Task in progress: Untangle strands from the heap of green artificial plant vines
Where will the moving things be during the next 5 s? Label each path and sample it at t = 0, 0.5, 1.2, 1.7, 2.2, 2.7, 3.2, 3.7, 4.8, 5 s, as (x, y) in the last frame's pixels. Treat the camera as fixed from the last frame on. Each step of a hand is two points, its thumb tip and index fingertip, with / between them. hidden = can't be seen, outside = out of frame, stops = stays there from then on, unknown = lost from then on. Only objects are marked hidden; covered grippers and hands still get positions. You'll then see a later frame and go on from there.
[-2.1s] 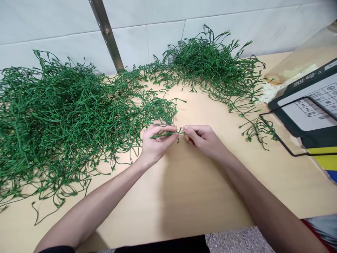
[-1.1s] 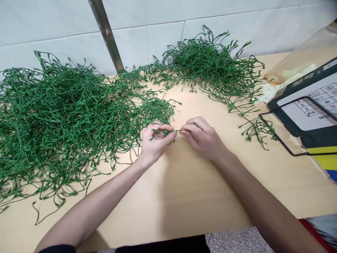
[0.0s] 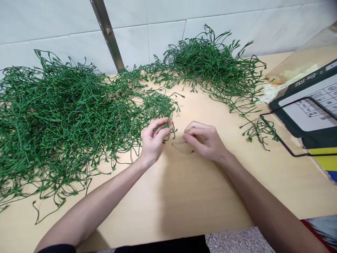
tangled clump of green vines: (162, 111) (164, 115) (166, 115) (167, 116) (168, 116) (167, 117) (167, 117) (166, 115) (170, 117) (171, 117)
green vine strand: (182, 144) (176, 182) stops
left hand: (171, 128)/(170, 121) (178, 134)/(176, 128) (175, 133)/(176, 127) (175, 129)/(173, 126) (176, 135)/(171, 134) (180, 133)/(177, 130) (181, 132)/(178, 124) (179, 133)/(175, 127) (182, 134)/(176, 133) (179, 135)/(175, 133)
right hand: (183, 134)/(188, 144) (181, 137)/(175, 128) (185, 126)/(187, 122) (187, 124)/(199, 114) (192, 119)/(204, 115) (183, 127)/(190, 125) (181, 131)/(185, 130) (180, 139)/(178, 139) (183, 136)/(179, 138) (183, 135)/(180, 137)

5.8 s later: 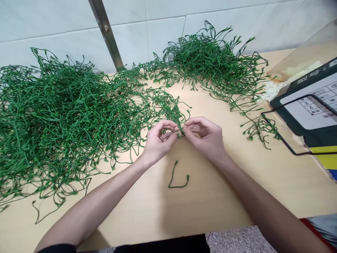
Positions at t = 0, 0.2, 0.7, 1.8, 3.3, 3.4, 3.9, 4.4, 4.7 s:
left hand: (181, 134)/(176, 129) (177, 130)/(173, 125) (168, 124)/(163, 127) (177, 126)/(174, 125) (180, 132)/(174, 132) (181, 133)/(174, 133) (179, 133)/(176, 127) (180, 134)/(175, 134) (179, 132)/(171, 136)
right hand: (183, 129)/(184, 127) (187, 126)/(184, 127) (190, 126)/(186, 127) (183, 131)/(185, 122) (180, 132)/(181, 129) (179, 133)/(180, 130) (181, 132)/(179, 133) (180, 136)/(185, 128) (181, 132)/(183, 127)

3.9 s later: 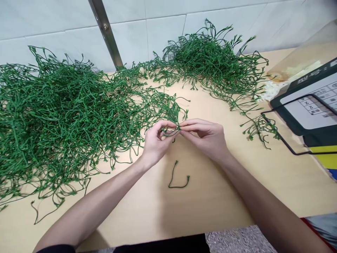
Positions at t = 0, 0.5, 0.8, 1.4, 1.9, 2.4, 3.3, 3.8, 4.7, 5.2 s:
tangled clump of green vines: (170, 115) (170, 115) (170, 115) (168, 113) (165, 112) (164, 111) (163, 112) (163, 111) (167, 113) (168, 114)
green vine strand: hidden hidden (190, 124) (189, 128) (182, 130) (178, 130) (176, 129) (177, 129) (176, 149) (176, 149)
left hand: (180, 132)/(176, 127) (181, 134)/(175, 134) (180, 132)/(171, 136) (175, 125)/(172, 125) (174, 127)/(171, 123) (175, 127)/(168, 122) (173, 127)/(165, 123) (174, 127)/(166, 120) (181, 133)/(172, 122) (180, 135)/(172, 125)
right hand: (181, 132)/(179, 132) (180, 136)/(185, 128) (181, 132)/(183, 127) (180, 131)/(182, 128) (179, 132)/(177, 132) (179, 131)/(175, 133) (179, 137)/(173, 134) (182, 126)/(182, 131) (176, 138)/(181, 114) (176, 135)/(184, 114)

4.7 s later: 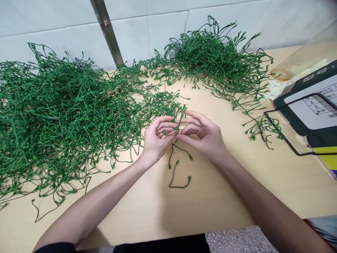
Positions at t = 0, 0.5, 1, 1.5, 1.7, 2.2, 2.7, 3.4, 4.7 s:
left hand: (182, 132)/(173, 120) (181, 135)/(173, 124) (181, 130)/(168, 126) (175, 127)/(165, 122) (173, 125)/(163, 121) (175, 125)/(165, 121) (177, 126)/(165, 119) (181, 130)/(167, 121) (178, 128)/(170, 123)
right hand: (177, 138)/(182, 113) (178, 134)/(186, 113) (178, 133)/(178, 128) (178, 134)/(179, 126) (177, 137)/(178, 131) (180, 133)/(177, 127) (178, 138)/(175, 128) (181, 131)/(180, 129) (183, 129)/(178, 132)

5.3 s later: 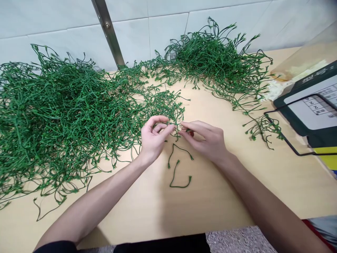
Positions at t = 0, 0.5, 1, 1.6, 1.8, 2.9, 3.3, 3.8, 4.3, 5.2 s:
tangled clump of green vines: (168, 112) (169, 110) (168, 111) (169, 110) (169, 110) (167, 109) (166, 108) (165, 108) (163, 107) (168, 104)
green vine strand: hidden hidden hidden hidden hidden (179, 129) (178, 128) (177, 127) (176, 128) (182, 164)
right hand: (182, 133)/(176, 127) (185, 130)/(180, 131) (180, 130)/(180, 131) (184, 131)/(179, 131) (183, 132)/(181, 134) (182, 132)/(180, 133) (183, 130)/(180, 134) (182, 127)/(181, 136) (181, 130)/(180, 138) (180, 128)/(177, 124)

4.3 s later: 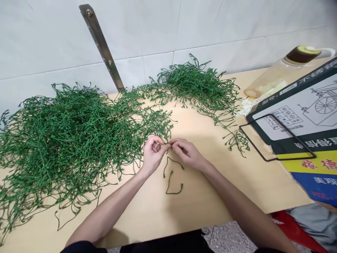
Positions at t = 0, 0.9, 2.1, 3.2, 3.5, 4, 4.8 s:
green vine strand: (169, 145) (176, 175) stops
left hand: (172, 145)/(162, 145) (167, 141)/(163, 137) (169, 142)/(165, 141) (172, 146)/(170, 142) (172, 146)/(170, 145) (171, 146)/(164, 146) (168, 143)/(162, 145)
right hand: (174, 147)/(173, 152) (173, 145)/(171, 141) (172, 147)/(174, 142) (177, 146)/(169, 138) (178, 145)/(169, 138) (173, 148)/(167, 139) (172, 146)/(170, 147)

